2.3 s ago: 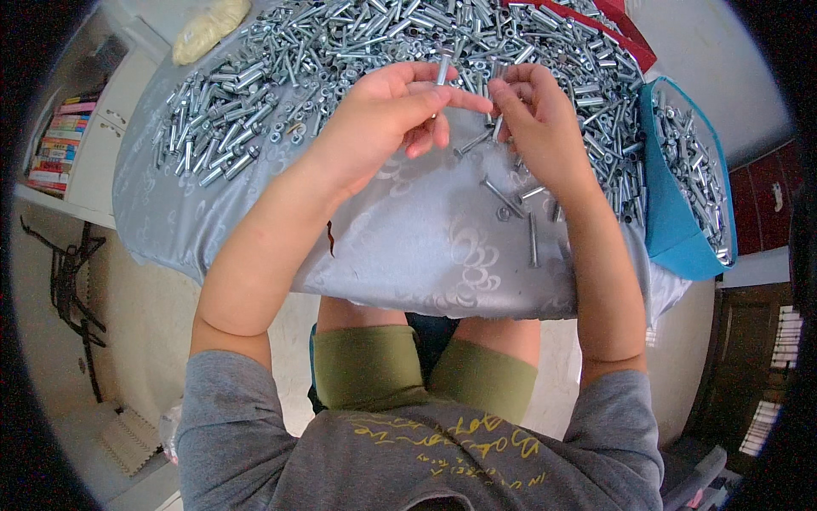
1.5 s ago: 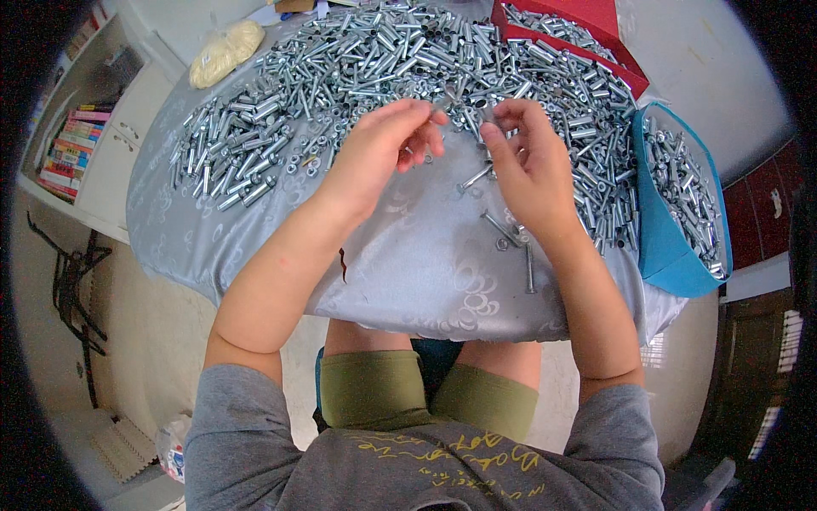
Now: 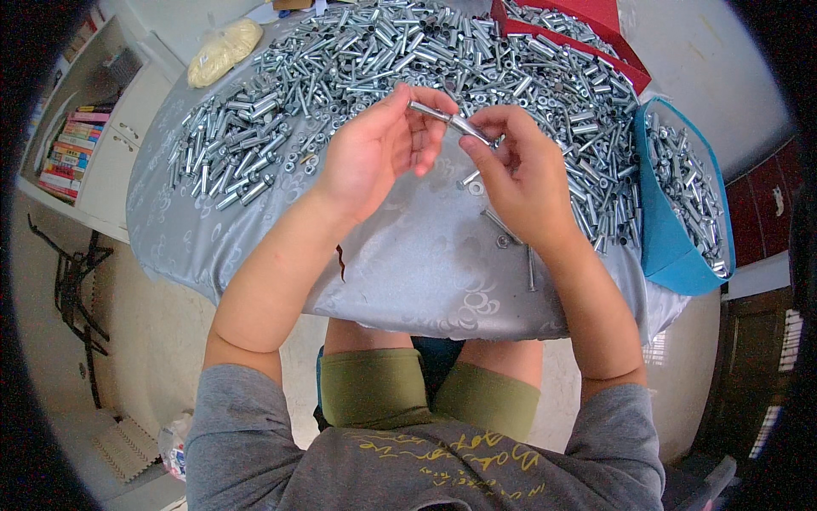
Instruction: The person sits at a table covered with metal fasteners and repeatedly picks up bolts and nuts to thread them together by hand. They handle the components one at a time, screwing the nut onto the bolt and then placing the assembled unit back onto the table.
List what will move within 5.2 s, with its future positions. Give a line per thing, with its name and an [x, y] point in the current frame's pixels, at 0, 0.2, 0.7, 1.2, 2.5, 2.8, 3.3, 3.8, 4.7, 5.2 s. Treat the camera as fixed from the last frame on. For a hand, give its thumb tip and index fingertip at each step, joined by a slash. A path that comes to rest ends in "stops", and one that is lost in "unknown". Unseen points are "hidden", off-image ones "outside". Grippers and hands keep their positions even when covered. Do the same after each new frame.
steel bolt: [433, 112] [436, 111] [443, 109] [415, 99] [412, 104] [421, 101] [450, 117] [450, 117] [432, 109] [444, 119]
steel anchor sleeve: [474, 130] [459, 135] [410, 97] [386, 93] [393, 97] [393, 93] [421, 109] [423, 109] [398, 101] [411, 108]
flat steel washer: hidden hidden hidden hidden hidden [485, 122] [469, 120] [460, 120] [423, 107] [436, 117]
left hand: [404, 84]/[452, 114] [428, 104]/[474, 143] [377, 75]/[429, 95] [362, 72]/[392, 89] [375, 74]/[411, 98] [370, 73]/[408, 96] [393, 84]/[433, 112] [396, 81]/[434, 112] [372, 81]/[409, 98] [386, 84]/[421, 106]
right hand: [466, 146]/[476, 128] [460, 147]/[470, 130] [473, 134]/[488, 126] [480, 164]/[486, 152] [446, 179]/[448, 166] [491, 115]/[484, 119] [481, 121]/[473, 109] [467, 133]/[460, 108] [473, 121]/[470, 111] [454, 168]/[451, 158]

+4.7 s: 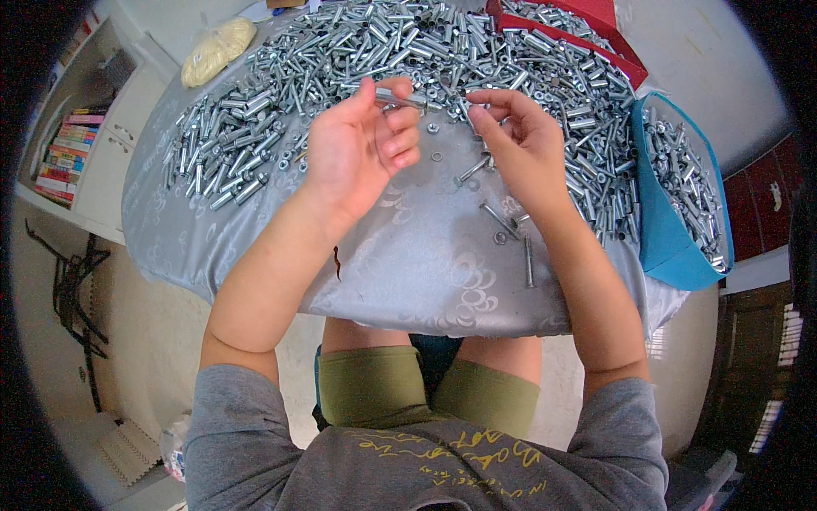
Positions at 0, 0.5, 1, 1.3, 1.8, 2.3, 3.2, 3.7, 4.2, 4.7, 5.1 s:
steel bolt: [428, 105] [440, 114] [440, 114] [438, 111] [439, 110] [444, 116] [437, 107] [431, 105] [434, 106] [437, 108] [440, 109]
steel anchor sleeve: [393, 97] [406, 104] [405, 102] [402, 103] [403, 103] [411, 108] [399, 99] [393, 98] [398, 98] stops
flat steel washer: [419, 102] [432, 112] [431, 110] [429, 109] [431, 109] hidden hidden hidden hidden hidden hidden
thin spring washer: [435, 157] [435, 157] [464, 117] [462, 112] [461, 114] [454, 119] hidden hidden hidden hidden hidden
steel hex nut: [433, 128] [433, 128] [433, 128] [433, 128] [433, 128] [433, 128] [433, 128] [433, 128] [443, 131] [452, 134] [463, 112]
left hand: [367, 77]/[405, 94] [381, 80]/[417, 101] [383, 78]/[414, 99] [381, 80]/[411, 99] [378, 79]/[415, 99] [390, 80]/[419, 106] [381, 77]/[404, 98] stops
right hand: [469, 117]/[467, 107] [450, 164]/[448, 154] [470, 122]/[472, 118] [471, 115]/[468, 115] [467, 115]/[464, 113] [459, 124]/[461, 110] [485, 178]/[487, 165] [482, 159]/[487, 147] [446, 144]/[441, 119] [455, 145]/[455, 132] [467, 120]/[459, 101]

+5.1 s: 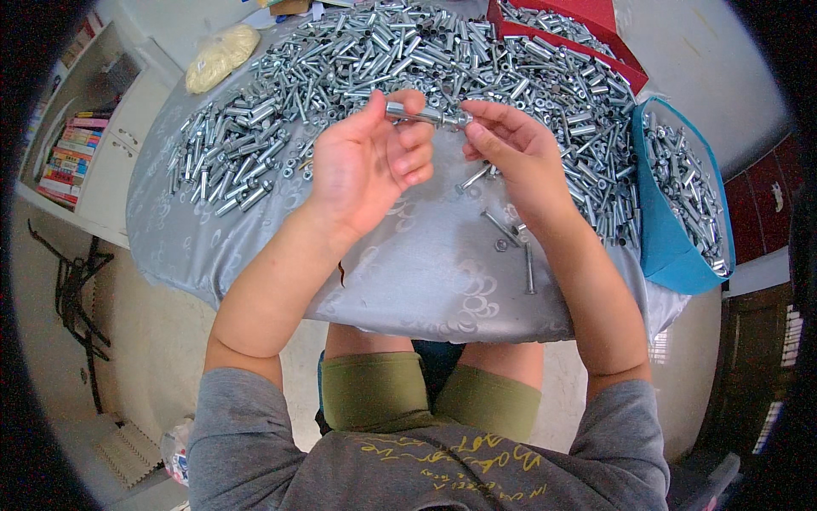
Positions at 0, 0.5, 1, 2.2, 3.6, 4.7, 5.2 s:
steel bolt: [442, 119] [442, 122] [449, 127] hidden [443, 123] [457, 134] [460, 136]
steel anchor sleeve: [403, 111] [408, 114] [413, 117] hidden [407, 114] [423, 124] [425, 125]
steel hex nut: hidden hidden hidden [512, 210] [467, 130] [471, 139] [481, 140]
right hand: [469, 129]/[461, 110] [462, 137]/[456, 114] [482, 115]/[468, 120] [525, 213]/[521, 199] [474, 142]/[469, 126] [478, 146]/[495, 140] [484, 141]/[494, 156]

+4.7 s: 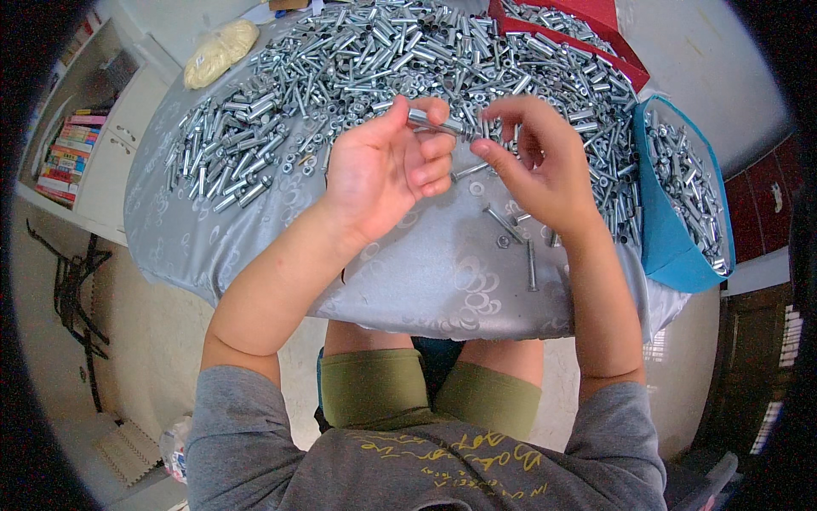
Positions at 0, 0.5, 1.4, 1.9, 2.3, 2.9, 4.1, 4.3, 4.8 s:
steel bolt: [460, 129] [463, 132] [474, 146] [473, 145] [467, 134] [557, 85] hidden hidden hidden
steel anchor sleeve: [425, 119] [427, 120] [444, 132] [443, 131] [435, 123] [537, 69] hidden hidden hidden
steel hex nut: [474, 134] [484, 135] [487, 151] [486, 149] [477, 138] [566, 90] hidden hidden hidden
left hand: [396, 93]/[433, 119] [399, 95]/[438, 120] [417, 97]/[448, 134] [411, 100]/[449, 133] [402, 95]/[451, 122] [391, 87]/[451, 118] [394, 88]/[445, 125] stops
right hand: [481, 141]/[497, 135] [486, 137]/[496, 152] [484, 144]/[492, 151] [487, 146]/[498, 151] [473, 154]/[483, 144] [578, 86]/[562, 121] [619, 82]/[603, 96] [540, 116]/[552, 121] [539, 141]/[557, 140]

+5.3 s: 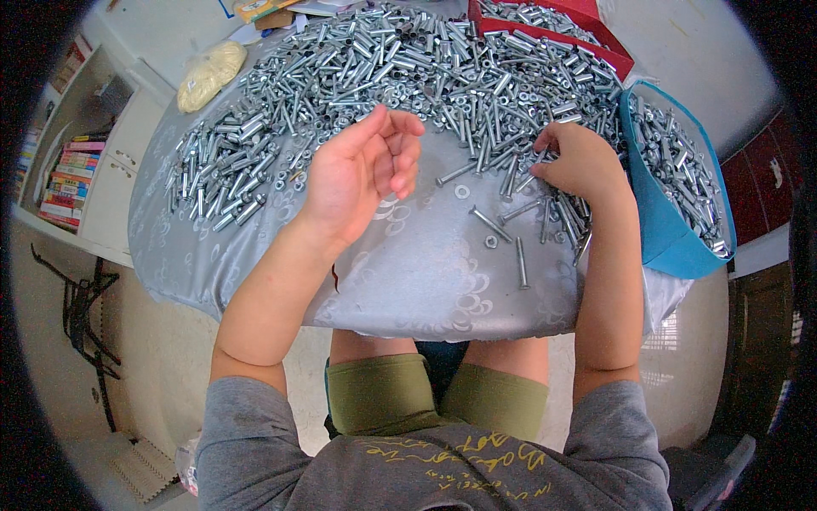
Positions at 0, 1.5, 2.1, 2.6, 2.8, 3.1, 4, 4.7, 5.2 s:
steel bolt: hidden [446, 145] [436, 144] [425, 147] [431, 141] [429, 130] hidden hidden hidden
left hand: [375, 102]/[420, 130] [422, 147]/[443, 156] [416, 146]/[435, 147] [413, 139]/[436, 146] [412, 142]/[433, 147] [410, 134]/[429, 137] [407, 116]/[419, 115] [402, 105]/[417, 116] [393, 99]/[407, 115]
right hand: [539, 168]/[544, 154] [485, 125]/[466, 125] [548, 126]/[562, 129] [558, 186]/[567, 164] [558, 185]/[559, 160] [553, 179]/[555, 155] [470, 145]/[464, 144] [459, 135]/[446, 114] [477, 115]/[462, 105]

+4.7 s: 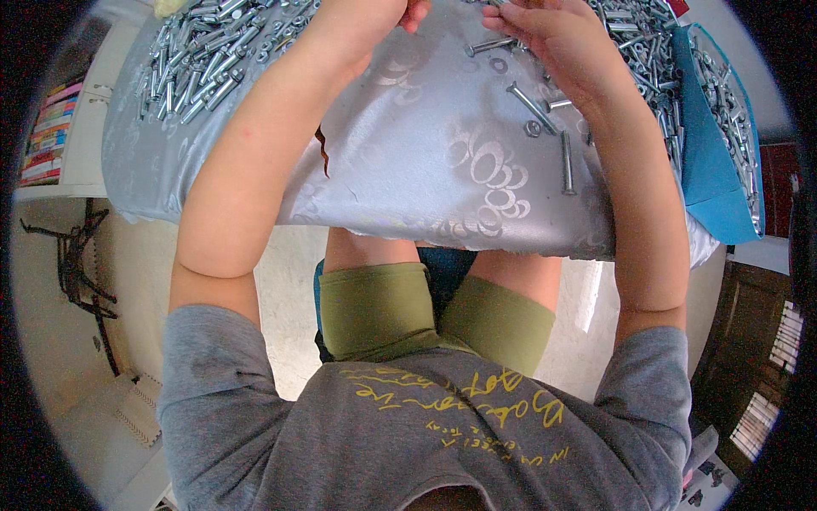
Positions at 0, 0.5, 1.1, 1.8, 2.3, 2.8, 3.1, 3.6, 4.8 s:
steel anchor sleeve: [510, 4] outside outside [497, 2] [480, 4] outside [490, 1] outside outside
right hand: [500, 5]/outside outside outside outside outside outside outside [526, 6]/[534, 7] [503, 80]/[506, 68]

